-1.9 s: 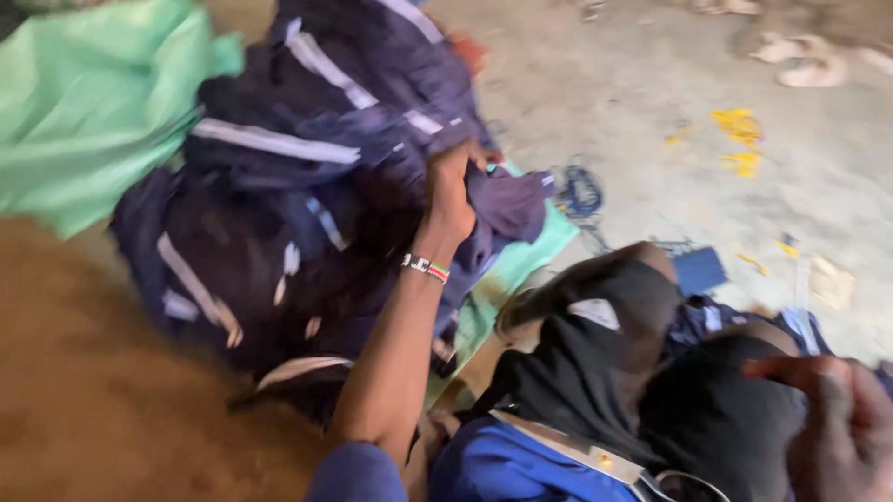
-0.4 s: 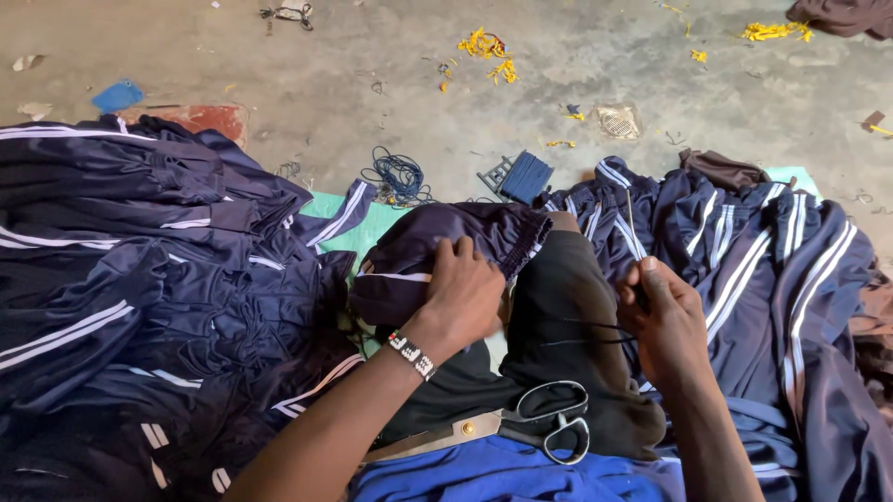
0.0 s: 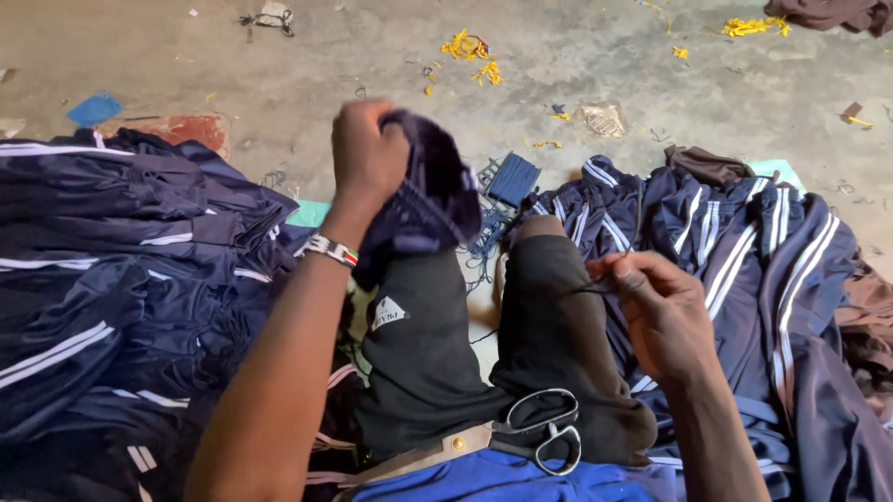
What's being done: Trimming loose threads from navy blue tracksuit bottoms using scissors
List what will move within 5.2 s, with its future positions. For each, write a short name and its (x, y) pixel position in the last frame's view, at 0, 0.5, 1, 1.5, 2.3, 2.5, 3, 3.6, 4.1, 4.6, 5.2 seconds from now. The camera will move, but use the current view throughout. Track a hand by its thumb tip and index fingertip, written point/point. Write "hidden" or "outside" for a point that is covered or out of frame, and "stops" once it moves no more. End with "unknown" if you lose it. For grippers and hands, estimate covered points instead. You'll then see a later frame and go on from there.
navy tracksuit bottoms with white stripes: (426, 188) (503, 286) (560, 284) (523, 342) (512, 365) (509, 369) (505, 362) (519, 352) (520, 350) (504, 295) (515, 302)
thin metal threading needle: (645, 207) (689, 172) (742, 131) (554, 301) hidden hidden hidden hidden hidden hidden hidden
navy drawstring cord: (583, 289) (497, 208) (480, 223) (476, 227) (465, 224) stops
left hand: (396, 137)/(392, 136) (457, 235)/(467, 229) (516, 308)/(551, 260) (508, 318)/(551, 284) (541, 327)/(565, 293) (529, 323)/(538, 283) (485, 323)/(498, 292) (484, 320)/(502, 291) (506, 303)/(511, 301) (422, 246)/(410, 280) (493, 293)/(515, 271)
right hand: (622, 263)/(614, 265) (554, 255)/(590, 240) (640, 203)/(686, 223) (598, 271)/(651, 309) (535, 310)/(524, 279) (516, 304)/(521, 314) (492, 316)/(499, 302) (508, 304)/(510, 281) (517, 283)/(525, 298) (607, 258)/(611, 269) (499, 284)/(502, 258)

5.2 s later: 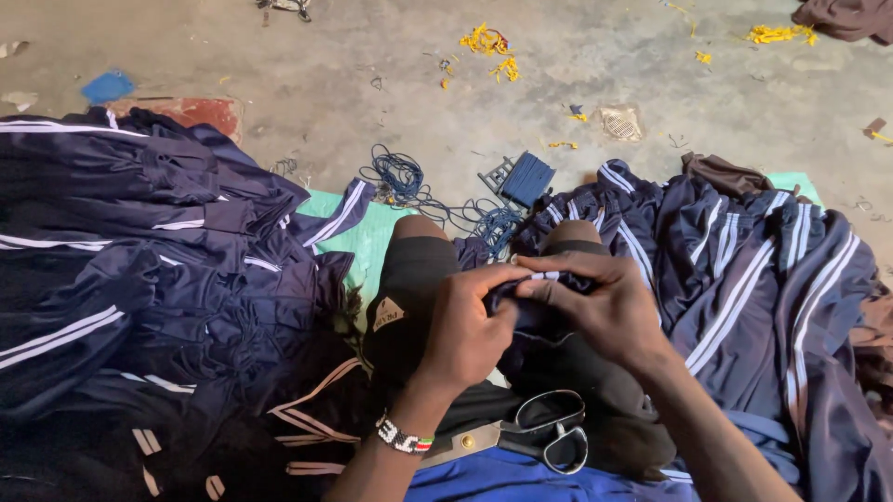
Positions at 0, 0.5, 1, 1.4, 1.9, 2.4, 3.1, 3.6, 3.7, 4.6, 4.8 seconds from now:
navy tracksuit bottoms with white stripes: (537, 310) (536, 320) (542, 321) (552, 326) (570, 277) (553, 308) (571, 319) (564, 313) (557, 317) (550, 326) (546, 325)
left hand: (515, 298)/(540, 278) (532, 288)/(548, 281) (539, 305)/(541, 311) (544, 292)/(519, 319) (533, 241)/(533, 269) (544, 268)/(539, 269) (546, 287)/(550, 288) (538, 279)/(528, 296) (536, 280)/(528, 298) (519, 309)/(538, 298) (544, 296)/(539, 304)
right hand: (522, 290)/(526, 264) (517, 286)/(513, 274) (561, 280)/(569, 289) (612, 273)/(585, 304) (637, 280)/(653, 207) (582, 269)/(587, 254) (605, 274)/(601, 275) (599, 274)/(593, 279) (599, 273)/(591, 284) (577, 281)/(588, 287) (567, 279)/(578, 283)

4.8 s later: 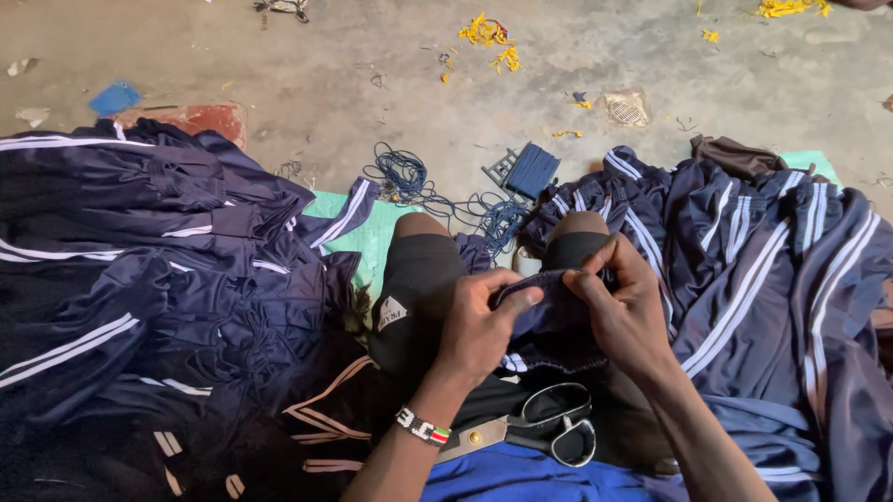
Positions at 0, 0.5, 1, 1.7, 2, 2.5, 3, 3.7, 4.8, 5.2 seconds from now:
navy tracksuit bottoms with white stripes: (551, 321) (558, 314) (560, 345) (546, 340) (552, 318) (558, 299) (591, 288) (567, 311) (563, 321) (575, 323)
left hand: (548, 291)/(543, 299) (539, 299)/(540, 304) (553, 317)/(556, 295) (537, 310)/(543, 315) (527, 289)/(523, 313) (505, 249)/(480, 298) (525, 212)/(512, 272) (503, 283)/(538, 260) (555, 287)/(558, 281) (555, 286)/(548, 308)
right hand: (571, 273)/(583, 277) (600, 268)/(611, 276) (534, 318)/(538, 283) (540, 288)/(553, 281) (559, 276)/(556, 256) (591, 275)/(593, 268) (686, 319)/(701, 161) (600, 261)/(608, 253) (580, 266)/(590, 272) (627, 260)/(592, 290)

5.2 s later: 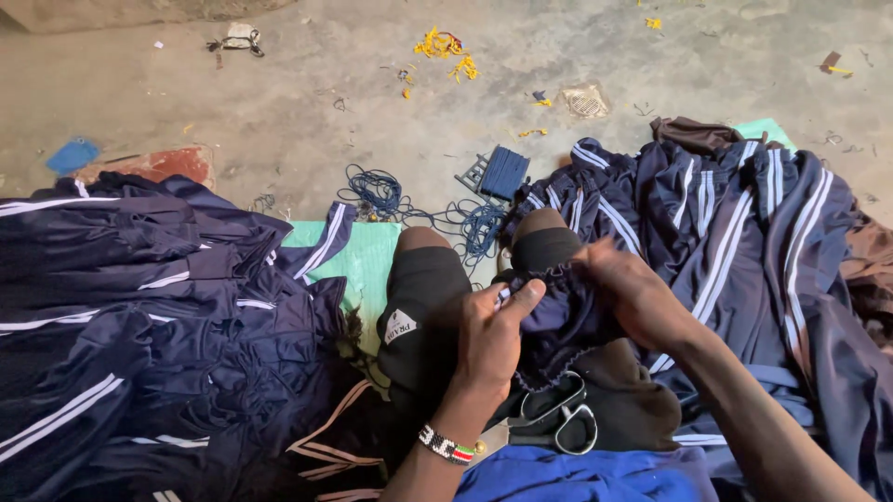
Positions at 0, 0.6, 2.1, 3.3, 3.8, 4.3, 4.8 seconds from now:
navy tracksuit bottoms with white stripes: (558, 321) (569, 301) (537, 316) (536, 334) (545, 338) (537, 293) (554, 361)
left hand: (534, 288)/(530, 310) (535, 258)/(502, 308) (502, 296)/(513, 285) (534, 318)/(530, 317) (520, 313)/(524, 330) (546, 280)/(523, 244) (522, 262)/(543, 288)
right hand: (598, 253)/(570, 286) (598, 268)/(607, 254) (546, 258)/(551, 252) (519, 299)/(522, 275) (546, 297)/(559, 300) (566, 266)/(558, 271) (550, 253)/(509, 254)

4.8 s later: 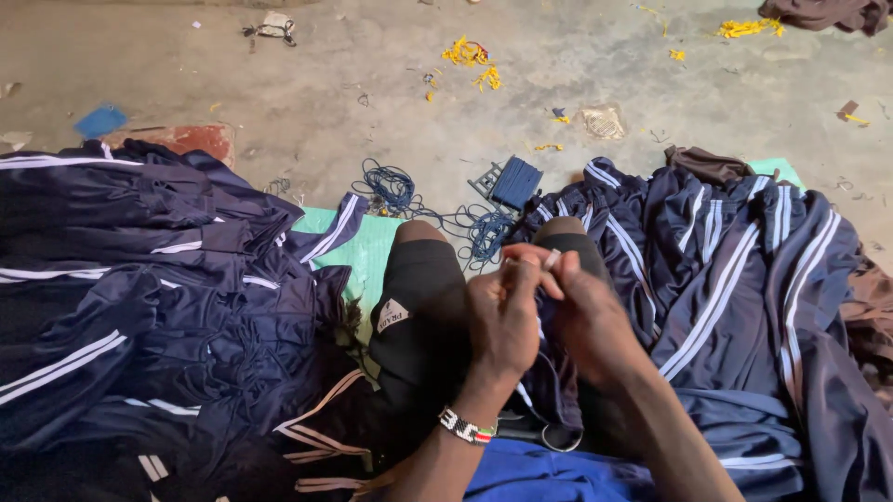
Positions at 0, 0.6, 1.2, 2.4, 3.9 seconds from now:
navy tracksuit bottoms with white stripes: (553, 356) (557, 322) (558, 322) (571, 298) (538, 262)
left hand: (530, 257)/(548, 284) (562, 296)/(551, 308) (536, 304)/(539, 331) (528, 280)/(555, 248) (525, 247)/(517, 228)
right hand: (558, 251)/(519, 249) (655, 234)/(608, 242) (646, 223)/(653, 223) (620, 303)/(661, 276) (595, 234)/(651, 221)

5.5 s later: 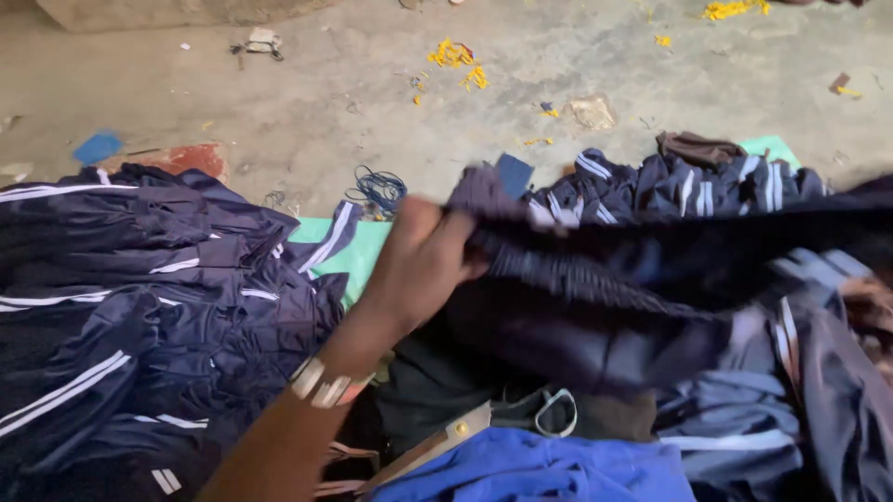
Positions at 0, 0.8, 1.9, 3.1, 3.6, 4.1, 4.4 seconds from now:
navy tracksuit bottoms with white stripes: (628, 293) (526, 267) (526, 267) hidden (777, 308) (770, 238) (770, 238)
large metal scissors: (481, 420) (459, 419) (517, 467) (608, 420) stops
thin metal threading needle: hidden hidden (360, 314) hidden hidden hidden (593, 261)
navy drawstring cord: hidden (464, 266) (448, 265) (524, 211) (508, 221) (504, 197) (490, 266)
left hand: (471, 207)/(465, 262) (414, 290)/(428, 318) (362, 318)/(372, 330) (483, 311)/(479, 324) (415, 214)/(428, 229) (229, 3)/(270, 15) (578, 261)/(593, 266)

